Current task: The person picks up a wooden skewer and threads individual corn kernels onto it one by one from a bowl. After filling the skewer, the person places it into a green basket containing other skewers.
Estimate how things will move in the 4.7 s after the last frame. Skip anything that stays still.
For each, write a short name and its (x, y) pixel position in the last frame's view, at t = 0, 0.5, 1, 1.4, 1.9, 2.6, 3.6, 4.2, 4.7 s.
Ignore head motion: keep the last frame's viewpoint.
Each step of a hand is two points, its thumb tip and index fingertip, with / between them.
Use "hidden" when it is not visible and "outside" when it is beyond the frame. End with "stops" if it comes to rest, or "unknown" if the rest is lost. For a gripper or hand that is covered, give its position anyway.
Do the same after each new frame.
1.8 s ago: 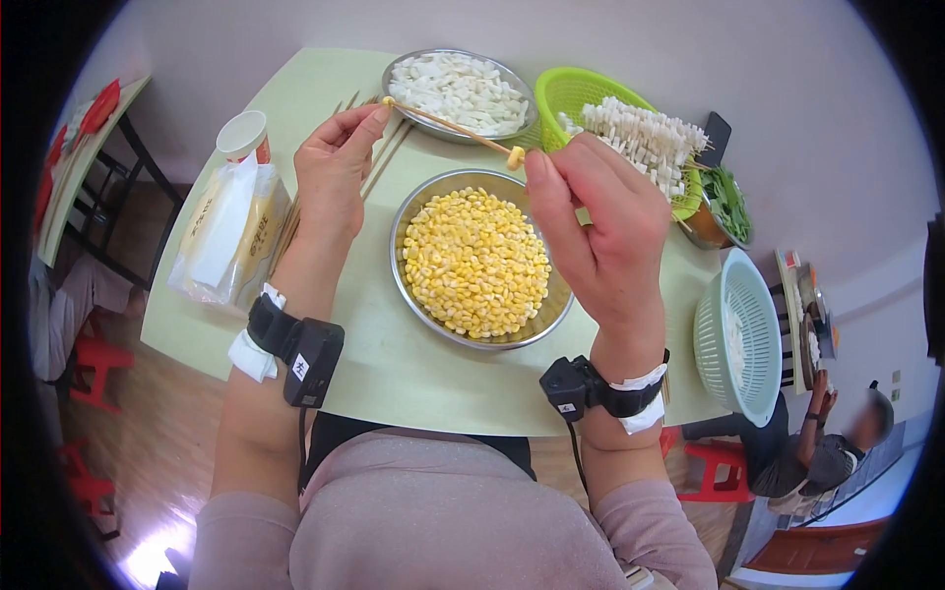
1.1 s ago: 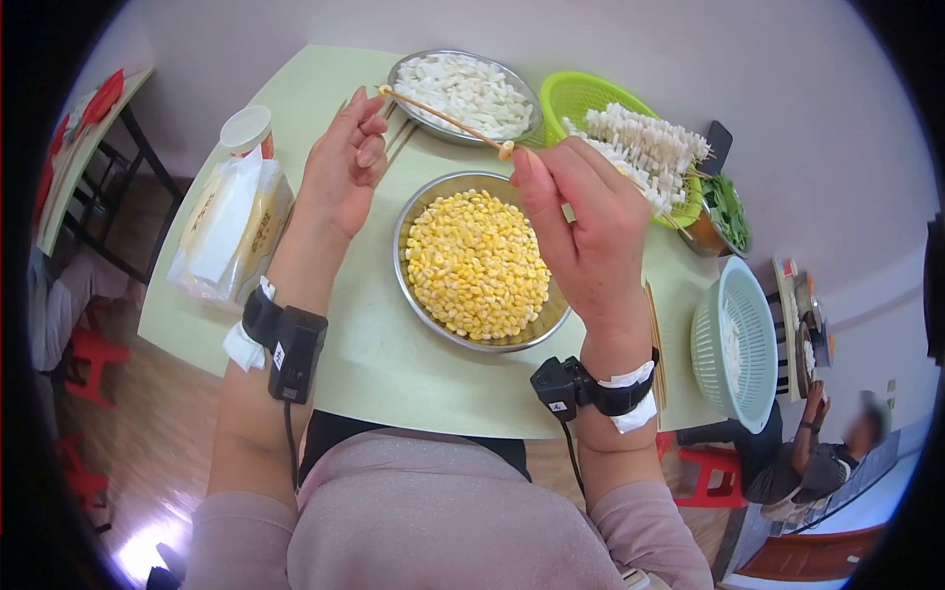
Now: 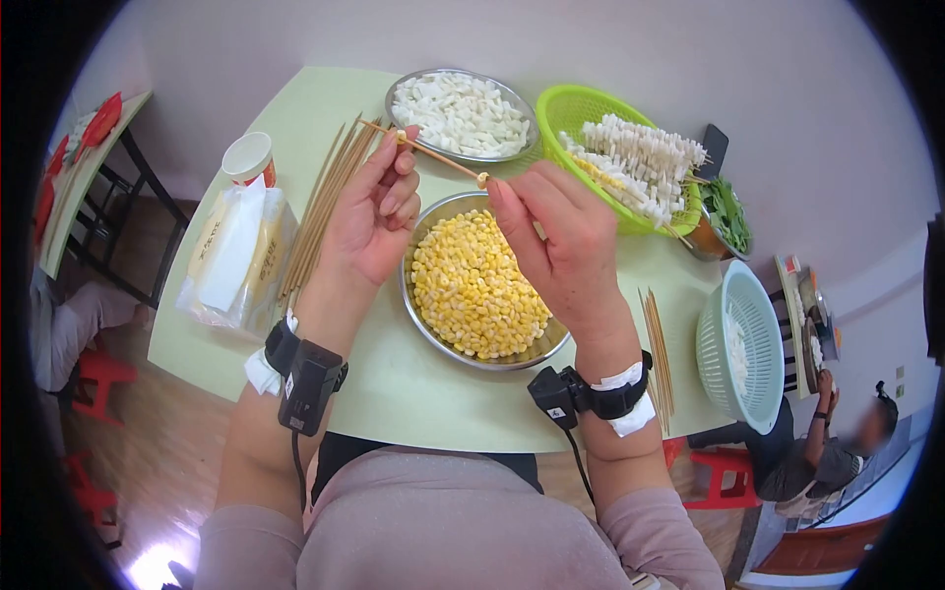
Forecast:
wooden skewer with corn kernels: (464, 170) (449, 164) (454, 159) (557, 145) (547, 183) (548, 195) (547, 199) (550, 176) (572, 169)
yellow corn kernel: (400, 136) (453, 163) (467, 163) hidden hidden hidden hidden hidden hidden
yellow corn kernel: hidden hidden hidden (408, 202) (414, 202) (414, 204) (414, 212) (418, 184) (442, 164)
left hand: (388, 141)/(415, 135) (431, 166)/(459, 157) (445, 169)/(468, 160) (401, 157)/(429, 157) (395, 152)/(436, 146) (390, 146)/(439, 145) (413, 170)/(442, 146) (381, 141)/(420, 134) (433, 172)/(434, 160)
right hand: (494, 197)/(511, 205) (491, 183)/(495, 189) (493, 177)/(495, 177) (613, 149)/(607, 165) (614, 172)/(617, 200) (623, 183)/(625, 207) (623, 184)/(624, 208) (625, 168)/(617, 196) (639, 176)/(638, 191)

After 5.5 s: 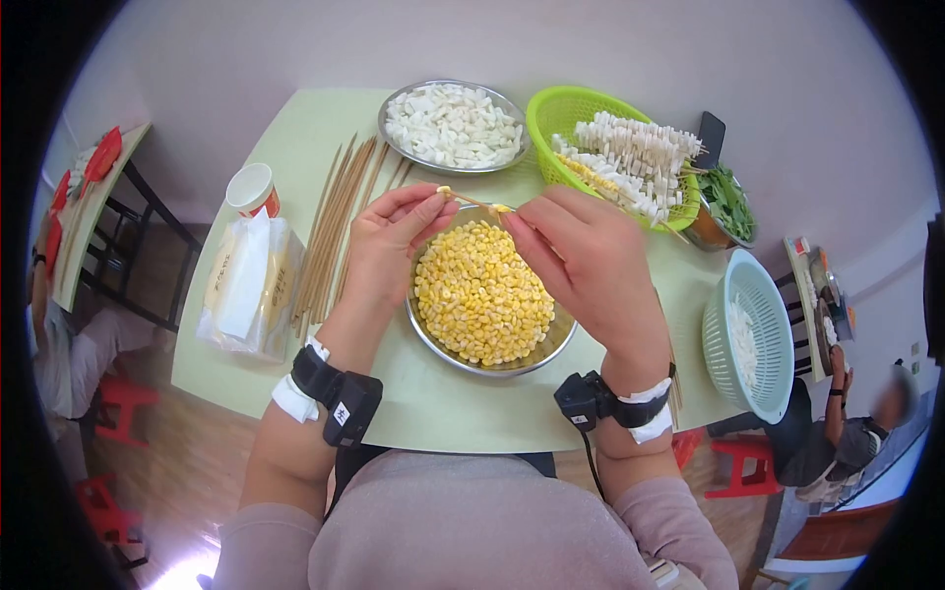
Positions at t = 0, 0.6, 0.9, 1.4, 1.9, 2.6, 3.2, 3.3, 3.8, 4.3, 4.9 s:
wooden skewer with corn kernels: (509, 212) (474, 206) (467, 206) (542, 175) (571, 238) (542, 219) (576, 194) (589, 196) (576, 192) (574, 192) (523, 204)
yellow corn kernel: (444, 192) (463, 205) (461, 205) hidden hidden hidden hidden hidden hidden hidden hidden
yellow corn kernel: hidden hidden hidden hidden hidden hidden hidden (457, 216) (457, 214) (459, 217) (441, 198)
left hand: (432, 201)/(434, 188) (457, 213)/(456, 201) (458, 215)/(457, 202) (465, 214)/(464, 204) (464, 275)/(472, 262) (467, 243)/(464, 236) (449, 224)/(450, 221) (449, 223)/(448, 216) (446, 220)/(448, 211) (446, 221)/(449, 213) (433, 208)/(435, 199)
right hand: (519, 225)/(534, 226) (490, 217)/(499, 216) (486, 217)/(494, 214) (570, 177)/(575, 176) (603, 211)/(609, 217) (563, 211)/(568, 206) (636, 171)/(629, 166) (640, 176)/(635, 167) (626, 167)/(636, 164) (614, 169)/(623, 167) (543, 201)/(558, 189)

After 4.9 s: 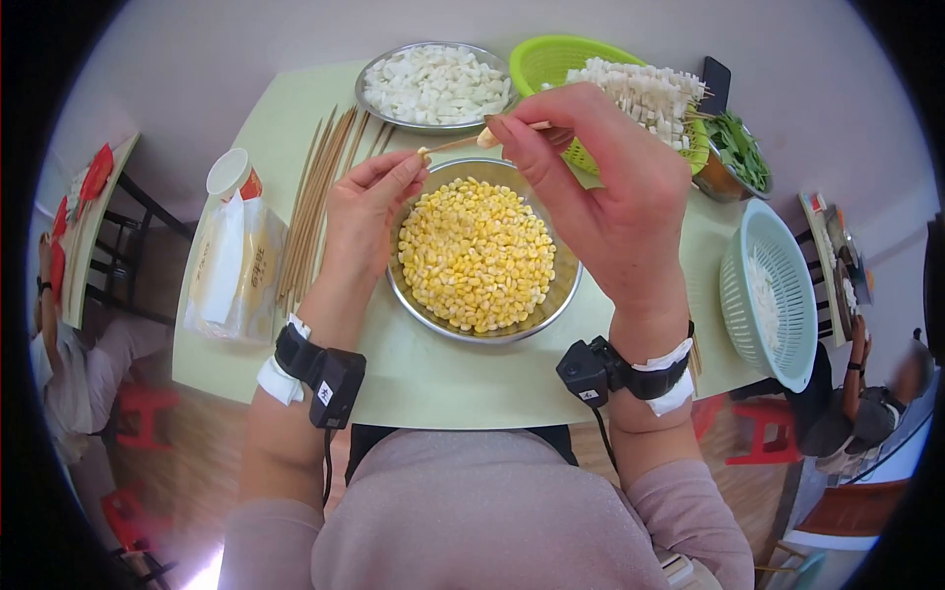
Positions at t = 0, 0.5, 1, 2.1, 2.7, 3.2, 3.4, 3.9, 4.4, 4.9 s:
wooden skewer with corn kernels: (484, 139) (437, 140) (412, 146) (505, 164) (491, 172) (462, 195) (473, 187) (547, 135) (535, 131) (508, 128)
yellow corn kernel: hidden hidden hidden hidden hidden hidden hidden (463, 185) (454, 179) (432, 157)
left hand: (414, 163)/(416, 154) (401, 154)/(400, 140) (403, 163)/(400, 146) (441, 186)/(439, 162) (441, 187)/(443, 171) (441, 192)/(445, 178) (444, 192)/(446, 179) (454, 198)/(454, 186) (446, 186)/(446, 178) (421, 165)/(426, 159)
right hand: (507, 133)/(523, 117) (460, 151)/(475, 140) (440, 156)/(446, 147) (533, 108)/(544, 118) (510, 122)/(523, 128) (467, 159)/(490, 160) (485, 148)/(503, 145) (599, 86)/(605, 89) (585, 87)/(599, 95) (556, 97)/(575, 99)

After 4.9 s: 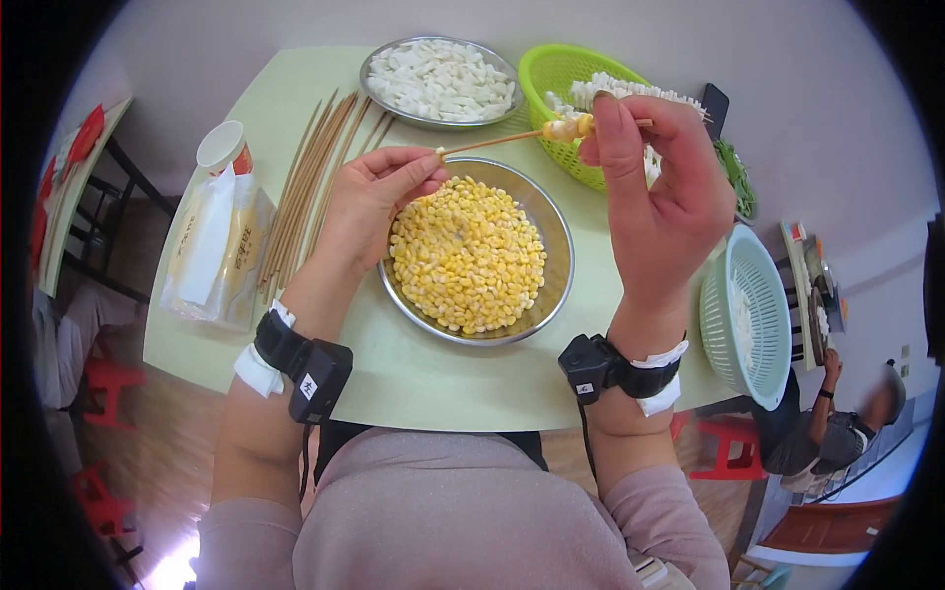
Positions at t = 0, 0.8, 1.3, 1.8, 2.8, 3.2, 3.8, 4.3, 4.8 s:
wooden skewer with corn kernels: (543, 134) (491, 145) (432, 129) (429, 130) (514, 169) (501, 170) (540, 149) (572, 127) (548, 128)
yellow corn kernel: (440, 152) (433, 141) (415, 123) (430, 129) hidden hidden hidden hidden hidden
yellow corn kernel: hidden hidden hidden hidden hidden hidden hidden (461, 164) (436, 146)
left hand: (429, 159)/(433, 153) (420, 151)/(423, 141) (404, 141)/(404, 126) (414, 149)/(416, 134) (439, 168)/(442, 152) (437, 167)/(442, 154) (434, 165)/(437, 152) (450, 178)/(447, 164) (427, 158)/(426, 145)
right hand: (595, 112)/(611, 117) (517, 154)/(534, 143) (473, 160)/(487, 142) (472, 155)/(484, 139) (539, 125)/(553, 131) (526, 130)/(539, 136) (581, 109)/(586, 114) (642, 97)/(638, 101) (617, 118)/(626, 115)

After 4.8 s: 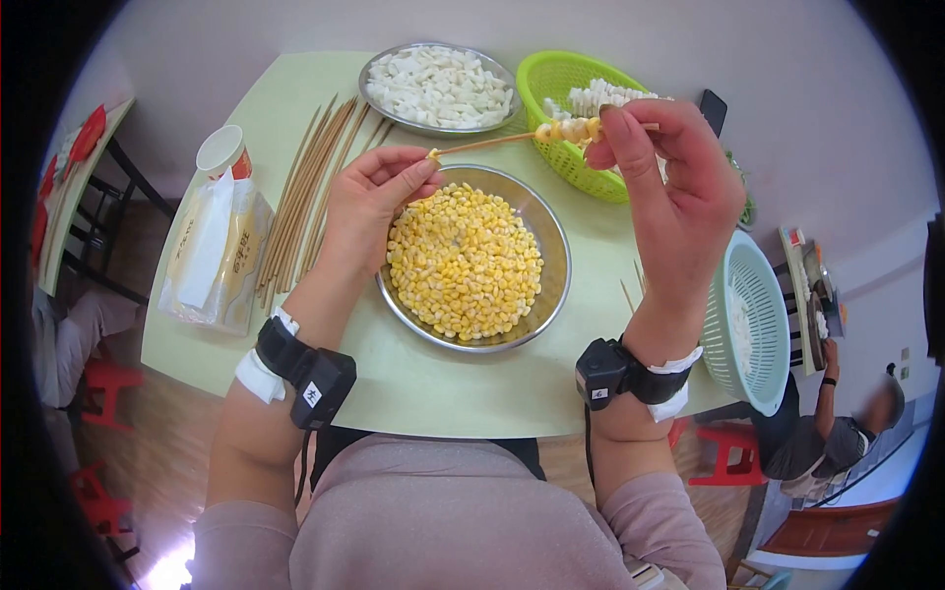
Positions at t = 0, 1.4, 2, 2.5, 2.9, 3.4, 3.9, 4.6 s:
wooden skewer with corn kernels: (540, 134) (539, 130) (516, 138) (469, 142) (523, 134) (535, 142) (539, 149) (485, 198)
yellow corn kernel: (433, 153) (418, 136) (411, 135) (416, 134) (412, 132) (427, 146) hidden hidden
left hand: (424, 165)/(424, 152) (405, 150)/(408, 136) (401, 149)/(404, 136) (402, 149)/(407, 137) (400, 149)/(403, 135) (405, 149)/(408, 137) (402, 148)/(408, 138) (412, 230)/(410, 220)
right hand: (608, 123)/(617, 120) (623, 132)/(635, 121) (573, 135)/(597, 136) (505, 148)/(528, 158) (618, 130)/(630, 138) (625, 126)/(629, 133) (609, 127)/(620, 138) (504, 159)/(522, 167)

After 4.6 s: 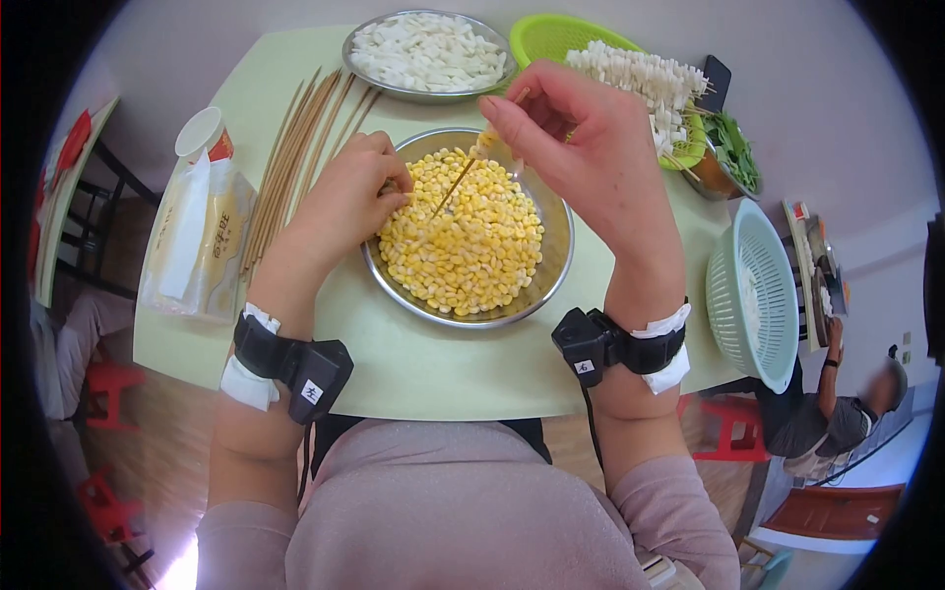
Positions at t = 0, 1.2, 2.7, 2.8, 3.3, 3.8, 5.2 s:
wooden skewer with corn kernels: (475, 156) (475, 135) (484, 119) (516, 98) (551, 71) (551, 186) (520, 252)
yellow corn kernel: hidden hidden hidden hidden (419, 117) (435, 140) hidden
left hand: (400, 199)/(398, 188) (402, 199)/(405, 192) (417, 168)/(418, 151) (420, 151)/(420, 139) (403, 126)/(411, 112) (421, 132)/(426, 129) (434, 146)/(448, 147)
right hand: (496, 113)/(516, 121) (505, 84)/(522, 97) (524, 76)/(536, 86) (562, 62)/(570, 74) (639, 54)/(635, 59) (631, 224)/(625, 225) (564, 329)/(550, 333)

